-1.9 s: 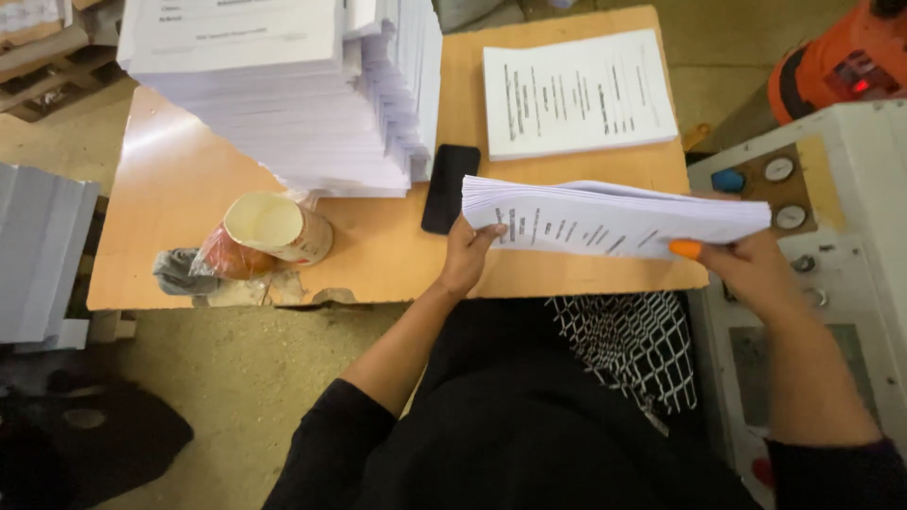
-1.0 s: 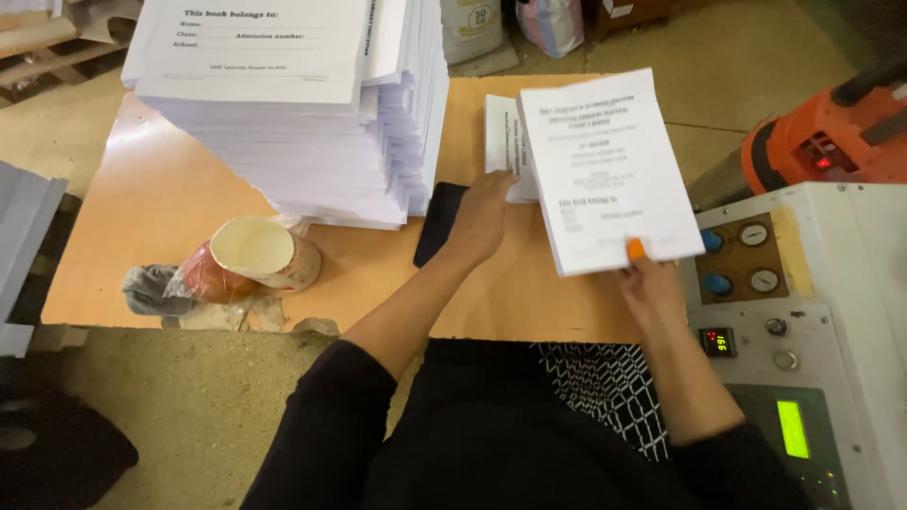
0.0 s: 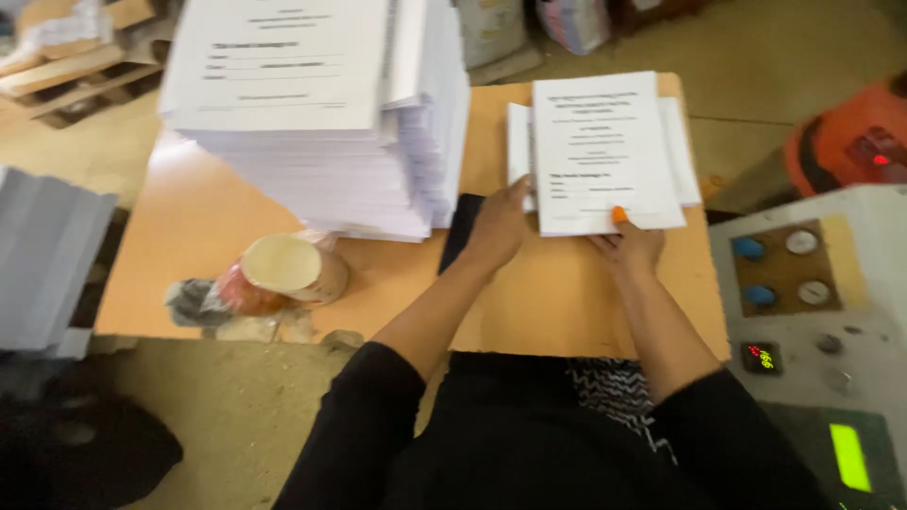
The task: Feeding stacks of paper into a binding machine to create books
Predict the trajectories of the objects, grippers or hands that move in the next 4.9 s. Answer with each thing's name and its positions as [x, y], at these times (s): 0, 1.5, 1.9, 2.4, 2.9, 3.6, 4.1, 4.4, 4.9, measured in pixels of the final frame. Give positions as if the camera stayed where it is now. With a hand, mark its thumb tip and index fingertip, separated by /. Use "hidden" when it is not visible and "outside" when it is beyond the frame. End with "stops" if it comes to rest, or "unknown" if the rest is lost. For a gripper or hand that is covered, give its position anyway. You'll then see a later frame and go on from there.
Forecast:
bundle of printed white pages: [279, 54] [280, 43] [603, 283] [558, 357] [570, 336] [646, 231] [583, 237] [564, 227] [578, 356]
left hand: [527, 208]/[535, 176] [102, 88]/[170, 114] [583, 426]/[581, 426] [518, 424]/[491, 399] [505, 395]/[504, 372] [535, 318]/[528, 286] [540, 305]/[530, 294] [524, 300]/[510, 284] [533, 405]/[552, 384]
right hand: [617, 204]/[640, 209] [645, 333]/[684, 289] [627, 414]/[674, 355] [601, 450]/[609, 428] [586, 442]/[599, 420] [636, 324]/[658, 299] [629, 318]/[652, 294] [616, 348]/[654, 298] [637, 412]/[641, 385]

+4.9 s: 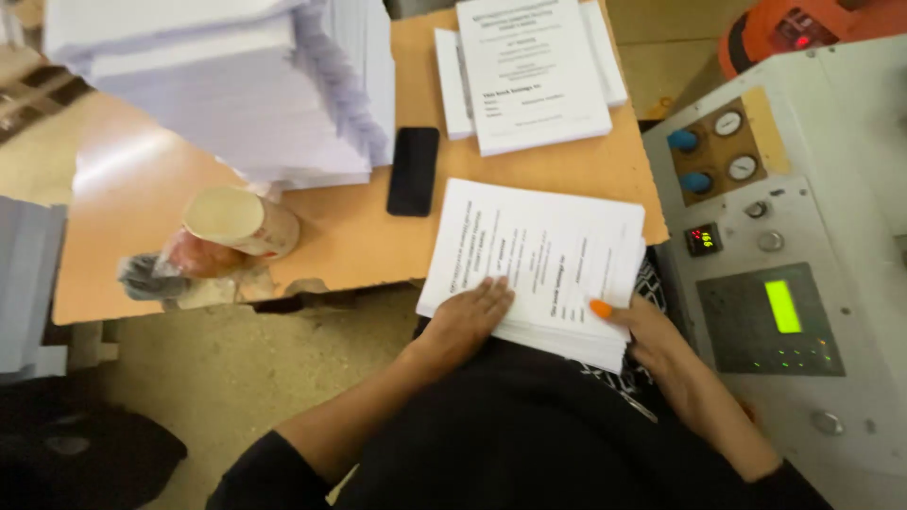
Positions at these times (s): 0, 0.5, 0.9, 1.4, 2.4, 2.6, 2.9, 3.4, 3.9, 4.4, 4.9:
bundle of printed white pages: [539, 269] [591, 171] [588, 201] [588, 196] [581, 198] [573, 184] [561, 246] [552, 247] [576, 238] [545, 73] [541, 79]
left hand: [494, 310]/[508, 287] [435, 190]/[424, 157] [460, 211]/[438, 179] [466, 217]/[441, 182] [455, 217]/[440, 187] [464, 218]/[435, 190] [482, 261]/[469, 250] [476, 260]/[467, 247] [475, 236]/[471, 218] [464, 80]/[449, 81] [468, 98]/[435, 64]
right hand: [590, 299]/[595, 280] [643, 217]/[663, 172] [617, 214]/[648, 162] [608, 210]/[629, 180] [611, 203]/[628, 174] [612, 199]/[643, 168] [593, 236]/[644, 197] [569, 209]/[593, 177] [650, 257]/[658, 240] [610, 59]/[615, 47] [615, 67]/[635, 85]

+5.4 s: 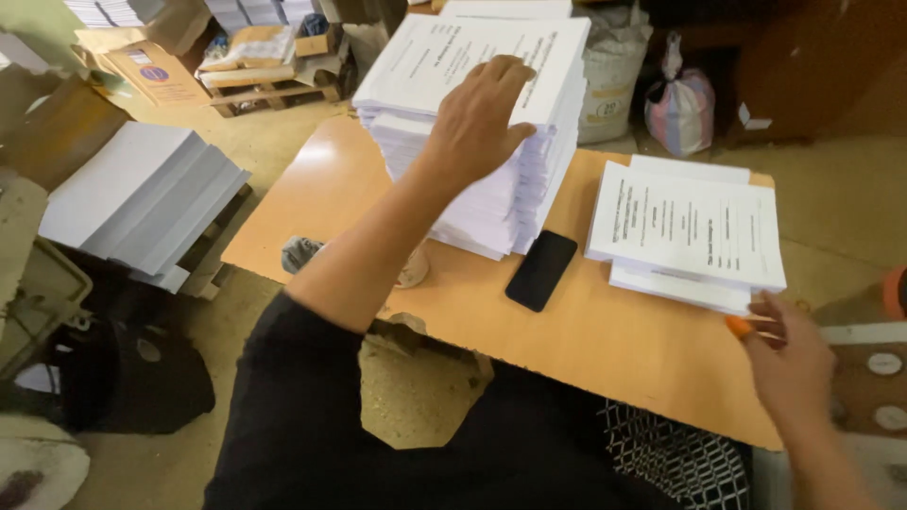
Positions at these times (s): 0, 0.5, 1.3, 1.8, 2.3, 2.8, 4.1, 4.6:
bundle of printed white pages: [468, 68] [468, 68] [434, 127] [403, 182] [532, 262] [604, 383] [704, 300] [681, 349]
left hand: [533, 133]/[532, 83] [535, 132]/[519, 104] [458, 189]/[462, 195] [474, 257]/[486, 261] [568, 340]/[573, 304] [549, 418]/[532, 371] [611, 318]/[604, 292] [596, 368]/[606, 326]
right hand: [735, 324]/[759, 294] [675, 352]/[687, 309] [591, 301]/[583, 257] unknown

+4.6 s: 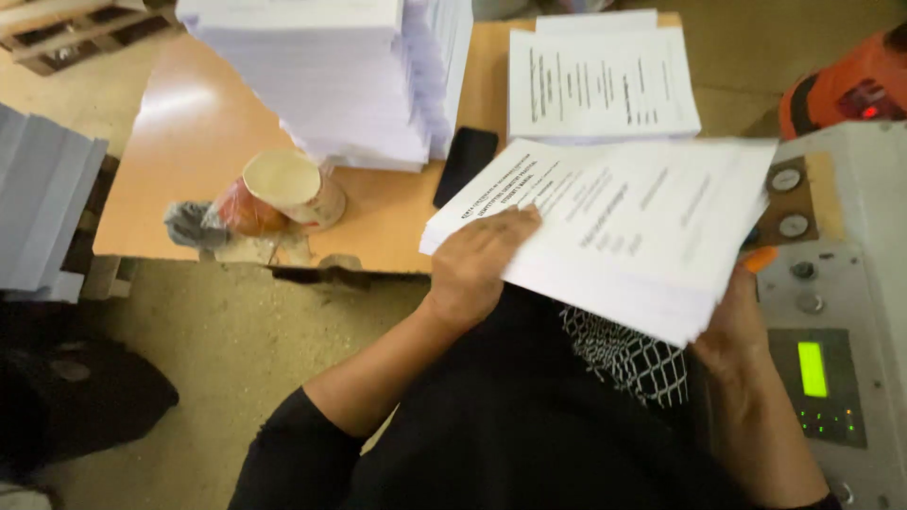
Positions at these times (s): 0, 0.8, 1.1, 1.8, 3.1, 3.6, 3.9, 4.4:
bundle of printed white pages: [609, 227] [642, 196] [613, 221] [622, 199] [591, 257] [580, 266] [597, 258] [627, 201]
left hand: [530, 270]/[532, 222] [486, 187]/[479, 154] [503, 212]/[489, 176] [515, 207]/[498, 189] [518, 271]/[509, 245] [513, 272]/[502, 249] [520, 258]/[512, 235] [522, 198]/[514, 179]
right hand: [765, 250]/[660, 224] [692, 244]/[713, 205] [670, 245]/[711, 194] [657, 221]/[693, 207] [528, 253]/[540, 207] [723, 267]/[741, 259] [666, 291]/[678, 271] [676, 220]/[694, 202]

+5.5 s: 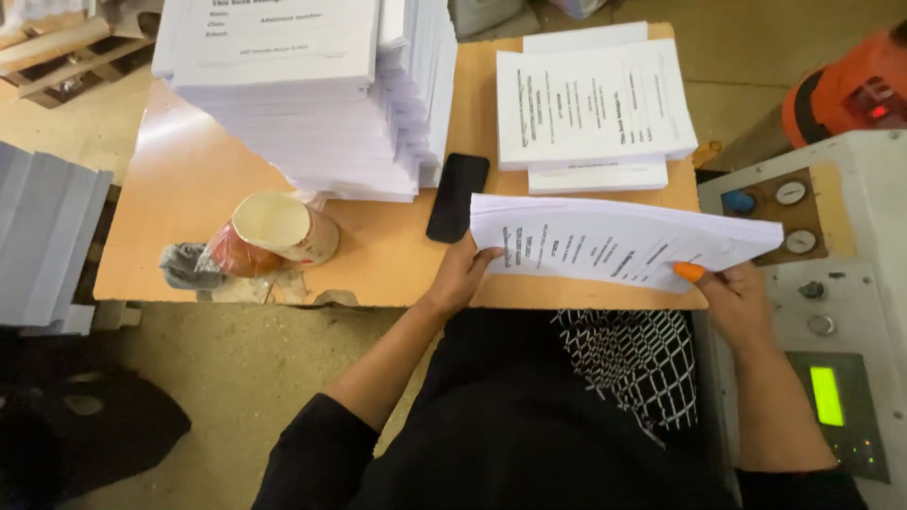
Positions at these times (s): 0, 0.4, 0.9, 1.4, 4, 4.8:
bundle of printed white pages: [621, 241] [593, 296] [625, 193] [599, 96] hidden [601, 104]
bundle of printed white pages: [272, 38] [272, 38] [272, 38] [272, 38] [579, 252] [700, 242]
left hand: [498, 249]/[496, 222] [506, 264]/[512, 244] [477, 135]/[493, 127] [500, 160]/[517, 126] [525, 334]/[510, 314] [575, 284]/[568, 246]
right hand: [680, 270]/[683, 248] [680, 320]/[671, 309] [666, 252]/[667, 234] [616, 158]/[637, 147] [664, 406]/[668, 396] [691, 320]/[719, 296]

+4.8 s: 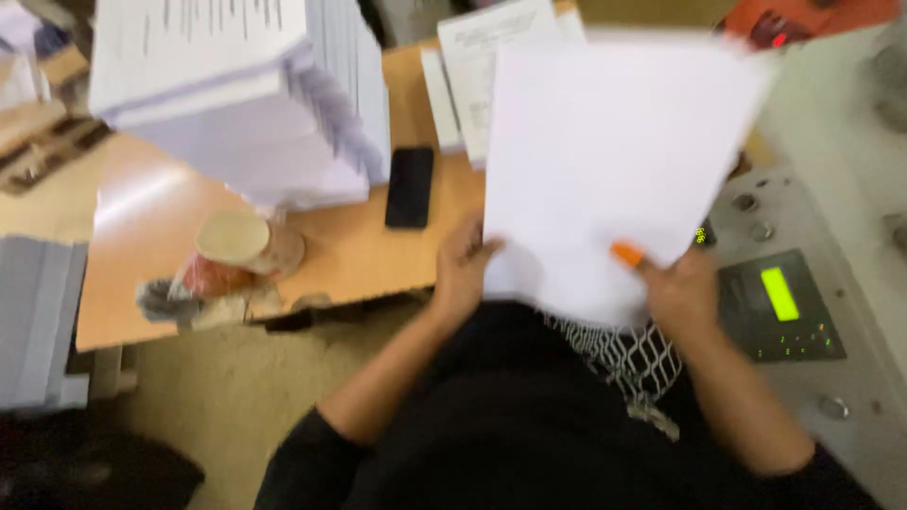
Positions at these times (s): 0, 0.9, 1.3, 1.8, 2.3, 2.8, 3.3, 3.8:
bundle of printed white pages: [609, 177] [553, 156] [500, 161] [533, 249] [557, 199] [553, 181] [564, 178] [553, 187]
left hand: [509, 237]/[497, 206] [507, 219]/[496, 208] [489, 210]/[478, 203] [487, 271]/[498, 258] [424, 209]/[419, 181] [449, 204]/[424, 179] [456, 205]/[438, 175] [454, 229]/[464, 222]
right hand: [614, 247]/[635, 221] [555, 209]/[570, 190] [543, 228]/[555, 200] [636, 234]/[601, 252] [617, 238]/[626, 204] [628, 189]/[654, 142] [599, 185]/[622, 157] [645, 169]/[648, 110]

